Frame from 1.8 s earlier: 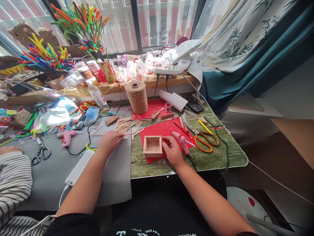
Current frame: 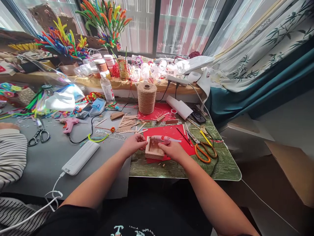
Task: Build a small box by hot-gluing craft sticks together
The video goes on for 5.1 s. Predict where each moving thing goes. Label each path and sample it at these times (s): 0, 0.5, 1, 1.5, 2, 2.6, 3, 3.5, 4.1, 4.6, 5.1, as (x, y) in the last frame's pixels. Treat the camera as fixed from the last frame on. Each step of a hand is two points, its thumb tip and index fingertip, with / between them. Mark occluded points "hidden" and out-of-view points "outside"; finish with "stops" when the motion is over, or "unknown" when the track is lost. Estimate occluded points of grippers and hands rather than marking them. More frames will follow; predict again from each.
pink hot glue gun: (165, 141) (165, 141) (166, 141) (164, 147) (162, 149) (161, 149) (161, 148) (175, 143) (177, 144) stops
left hand: (150, 142)/(145, 141) (150, 142)/(145, 142) (150, 143)/(145, 141) (148, 142)/(144, 142) (148, 142)/(144, 142) (148, 143)/(144, 142) (148, 142)/(144, 142) (148, 142)/(145, 142) (150, 142)/(146, 141) (149, 157)/(154, 133) (149, 157)/(154, 135)
right hand: (159, 144)/(157, 144) (159, 144)/(156, 144) (159, 145)/(158, 146) (161, 154)/(153, 149) (163, 155)/(151, 151) (162, 156)/(150, 151) (162, 155)/(151, 149) (170, 147)/(168, 147) (174, 147)/(172, 147) stops

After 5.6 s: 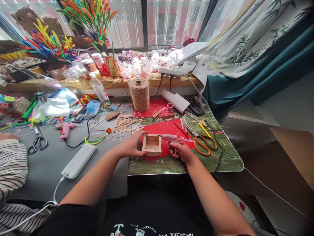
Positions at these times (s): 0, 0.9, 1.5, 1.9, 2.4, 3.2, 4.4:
left hand: (145, 154)/(148, 132) (143, 134)/(145, 131) (146, 135)/(149, 135) (145, 135)/(147, 134) (149, 146)/(146, 129) (124, 131)/(125, 131) (124, 130)/(124, 130)

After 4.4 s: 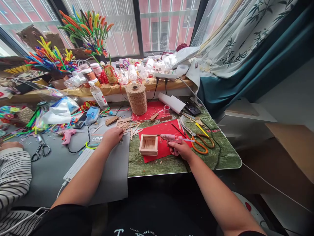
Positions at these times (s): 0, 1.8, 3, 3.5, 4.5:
pink hot glue gun: (172, 139) (172, 140) (174, 146) stops
left hand: (123, 133)/(123, 134) (154, 137)/(151, 139) stops
right hand: (169, 143)/(167, 144) (168, 144)/(165, 142) (171, 152)/(169, 153) stops

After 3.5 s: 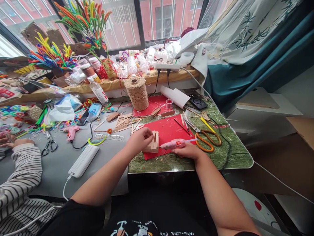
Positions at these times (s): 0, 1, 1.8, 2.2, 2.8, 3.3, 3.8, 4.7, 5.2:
pink hot glue gun: (174, 144) (174, 144) (178, 138) (182, 134) stops
left hand: (154, 137)/(152, 137) (153, 136)/(151, 137) (155, 136)/(153, 136) (155, 136)/(153, 137) (159, 137)/(154, 136) (157, 137)/(154, 136) (158, 136)/(154, 135) (157, 152)/(160, 132) (158, 152)/(161, 132)
right hand: (172, 151)/(169, 151) (171, 150)/(170, 150) (173, 143)/(169, 138) (178, 137)/(175, 135) stops

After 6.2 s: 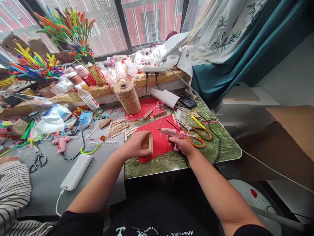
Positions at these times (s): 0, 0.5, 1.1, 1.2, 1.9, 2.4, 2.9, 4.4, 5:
wooden craft stick: hidden hidden hidden hidden hidden hidden hidden (124, 133) (133, 141)
left hand: (151, 153)/(153, 133) (151, 153)/(154, 135) (151, 154)/(154, 134) (151, 154)/(154, 134) (151, 153)/(152, 133) (141, 143)/(140, 123) (140, 148)/(139, 130) (126, 129)/(125, 127) (136, 139)/(136, 141)

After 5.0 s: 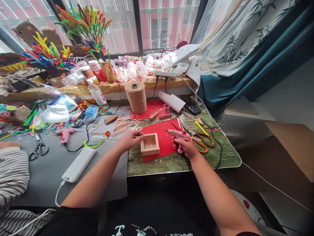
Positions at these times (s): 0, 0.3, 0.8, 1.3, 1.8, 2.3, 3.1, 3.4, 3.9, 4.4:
small craft-stick box: (150, 144) (149, 148) (149, 151) stops
pink hot glue gun: (179, 136) (179, 137) (178, 136) (157, 144) (154, 143) (154, 144) (152, 149) (151, 152) stops
wooden craft stick: (140, 138) (139, 140) (138, 139) (139, 144) stops
left hand: (144, 137)/(143, 139) (141, 143)/(138, 145) (142, 133)/(141, 136) (140, 140)/(143, 140) (140, 140)/(143, 140) (140, 139)/(141, 141) (138, 138)/(140, 139) stops
right hand: (175, 139)/(173, 137) (175, 140)/(174, 140) (173, 139)/(173, 139) (151, 147)/(150, 142) (150, 147)/(149, 145) (150, 148)/(149, 147) unknown

